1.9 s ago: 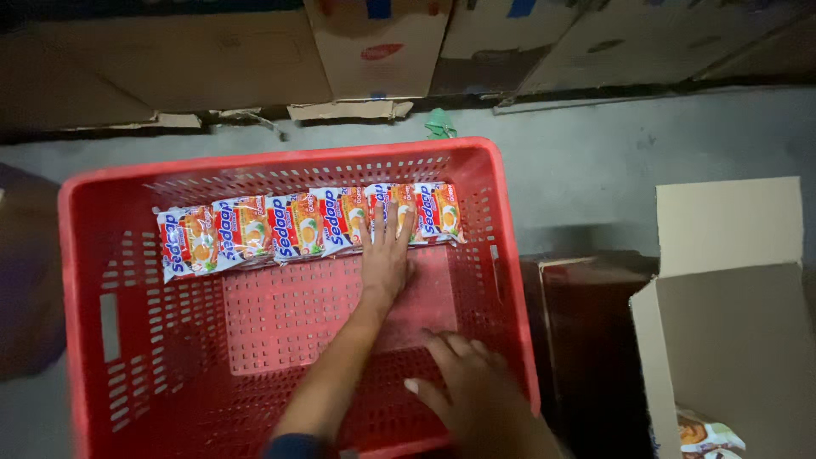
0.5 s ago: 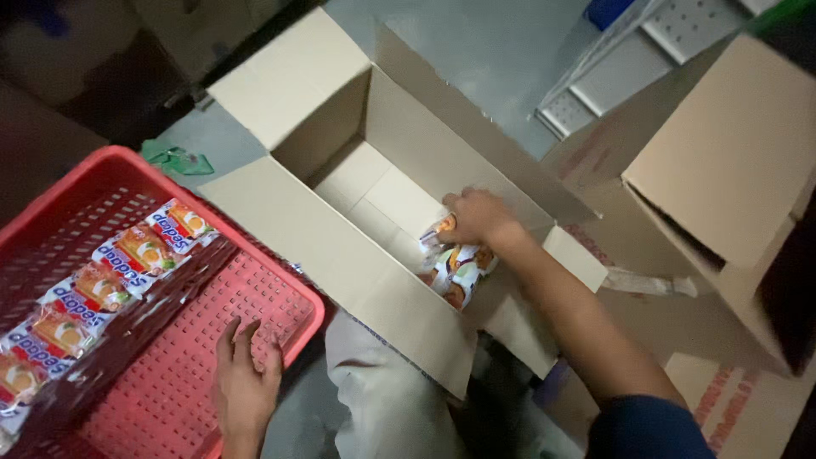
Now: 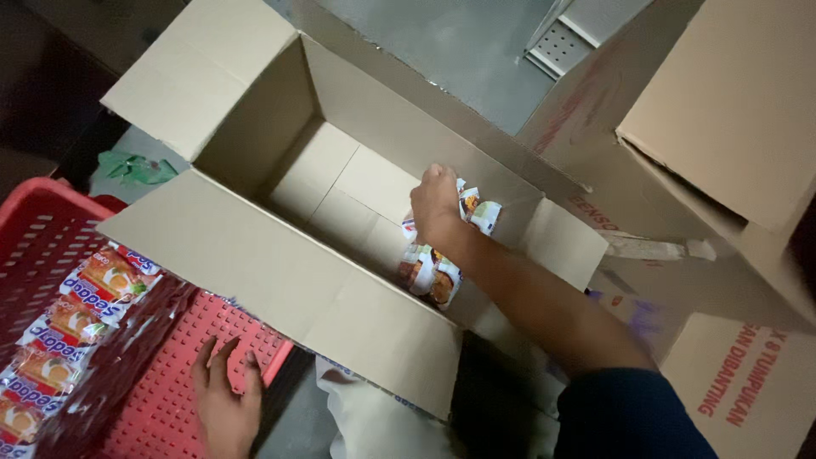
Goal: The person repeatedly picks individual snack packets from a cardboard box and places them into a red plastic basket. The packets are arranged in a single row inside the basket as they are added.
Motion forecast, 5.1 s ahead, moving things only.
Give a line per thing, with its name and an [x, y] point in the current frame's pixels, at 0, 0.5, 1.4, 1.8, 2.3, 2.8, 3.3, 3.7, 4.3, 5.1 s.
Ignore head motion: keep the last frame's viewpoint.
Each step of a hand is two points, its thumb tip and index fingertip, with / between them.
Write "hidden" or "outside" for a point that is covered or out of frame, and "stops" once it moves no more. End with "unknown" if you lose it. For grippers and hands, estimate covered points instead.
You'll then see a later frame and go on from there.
Sedaap noodle packet: [421, 219] [408, 203] outside [73, 448] [107, 262] [135, 251] stops
left hand: [251, 359]/[237, 341] [248, 368]/[239, 343] outside [128, 447]/[52, 442] [146, 258]/[113, 250] [184, 263]/[128, 236] [159, 266]/[131, 241] [161, 260]/[106, 241] [148, 290]/[96, 266] [127, 263]/[100, 245]
right hand: [416, 238]/[427, 206] [434, 220]/[423, 192] outside [35, 412]/[76, 390] [43, 365]/[47, 354] [50, 380]/[36, 372] [67, 387]/[60, 370] [62, 396]/[49, 381] [71, 406]/[65, 381] [70, 415]/[71, 381]

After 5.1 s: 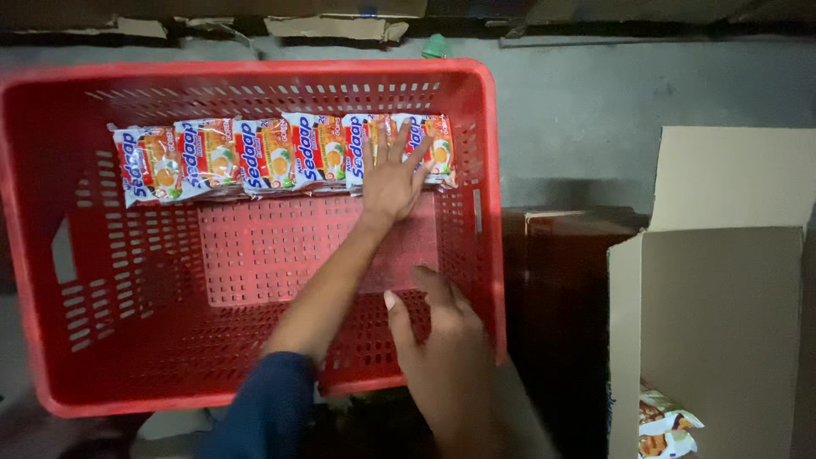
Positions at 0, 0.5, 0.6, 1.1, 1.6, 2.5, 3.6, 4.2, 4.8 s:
Sedaap noodle packet: hidden hidden hidden hidden [599, 377] [753, 392] [155, 226] [157, 156] [159, 153]
left hand: [435, 167]/[434, 133] [431, 172]/[429, 133] [426, 193]/[427, 154] [445, 372]/[450, 353] [438, 357]/[441, 337] [382, 430]/[401, 391] [147, 274]/[119, 225] [163, 153]/[123, 126] [170, 165]/[106, 126]
right hand: [394, 299]/[412, 271] [401, 311]/[424, 285] [409, 323]/[424, 287] outside [647, 412]/[644, 389] outside [196, 335]/[209, 317] [267, 323]/[283, 299] [268, 339]/[282, 299]

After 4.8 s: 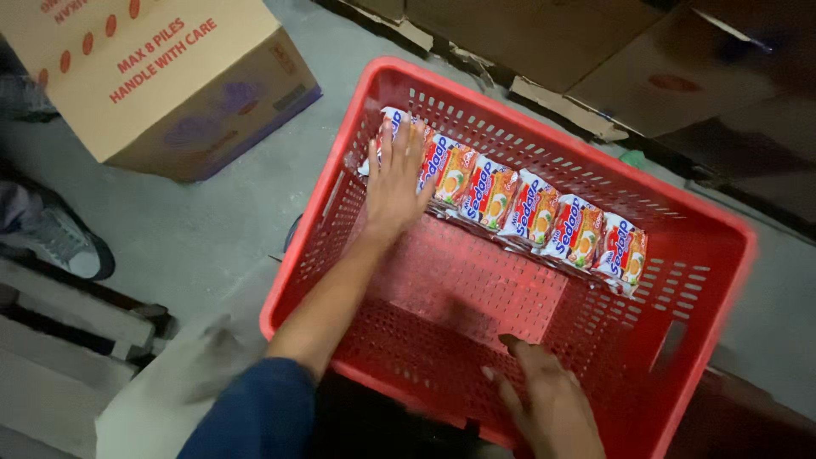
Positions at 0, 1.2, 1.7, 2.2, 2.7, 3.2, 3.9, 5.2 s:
Sedaap noodle packet: hidden hidden outside outside outside outside [484, 353] [448, 167]
left hand: [435, 173]/[418, 124] [528, 416]/[537, 371] outside outside/[586, 458] outside outside [470, 418]/[495, 344] [470, 183]/[466, 147]
right hand: [489, 374]/[501, 340] outside outside outside outside outside [509, 348]/[499, 350] [512, 340]/[521, 319]

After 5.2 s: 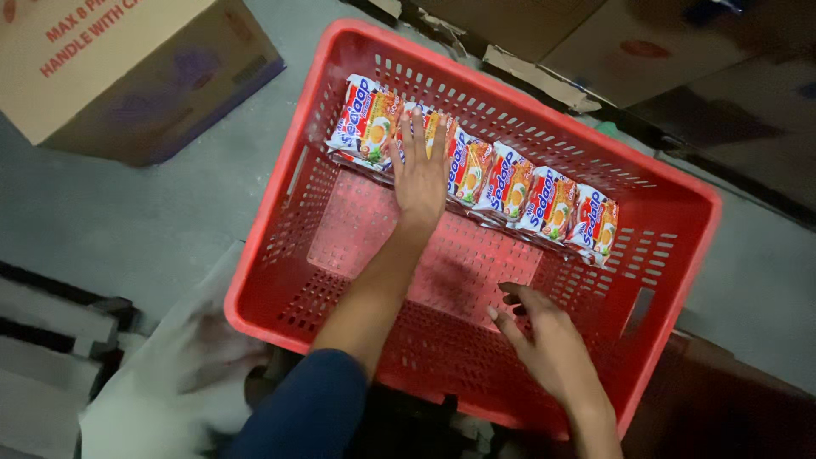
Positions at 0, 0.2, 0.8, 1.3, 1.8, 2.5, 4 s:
left hand: [447, 156]/[442, 117] [457, 160]/[445, 117] [450, 201]/[441, 148] [467, 261]/[466, 206] [530, 403]/[537, 369] [551, 410]/[549, 385] [550, 420]/[558, 392]
right hand: [493, 313]/[500, 292] [495, 319]/[500, 298] [498, 327]/[501, 298] [558, 387]/[556, 350] outside outside outside

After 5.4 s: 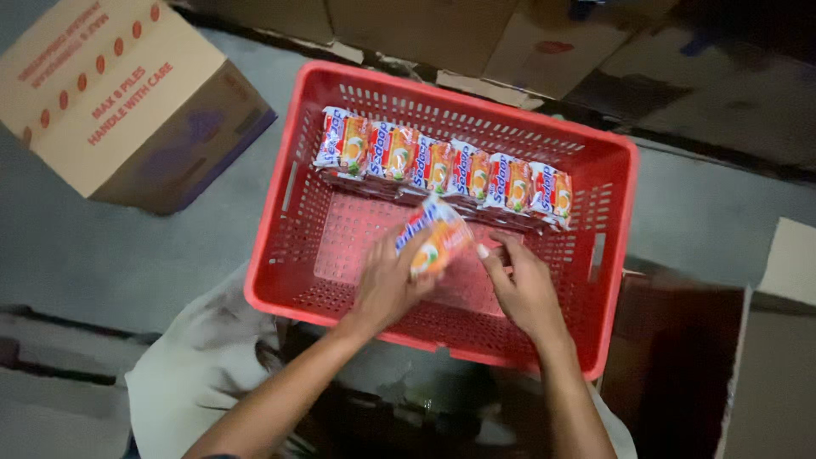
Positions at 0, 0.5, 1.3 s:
Sedaap noodle packet: [433, 238] [432, 163] [433, 154]
left hand: [438, 277]/[431, 229] [451, 195]/[437, 162] [462, 193]/[457, 150]
right hand: [481, 254]/[484, 239] [475, 259]/[478, 238] [467, 275]/[472, 250]

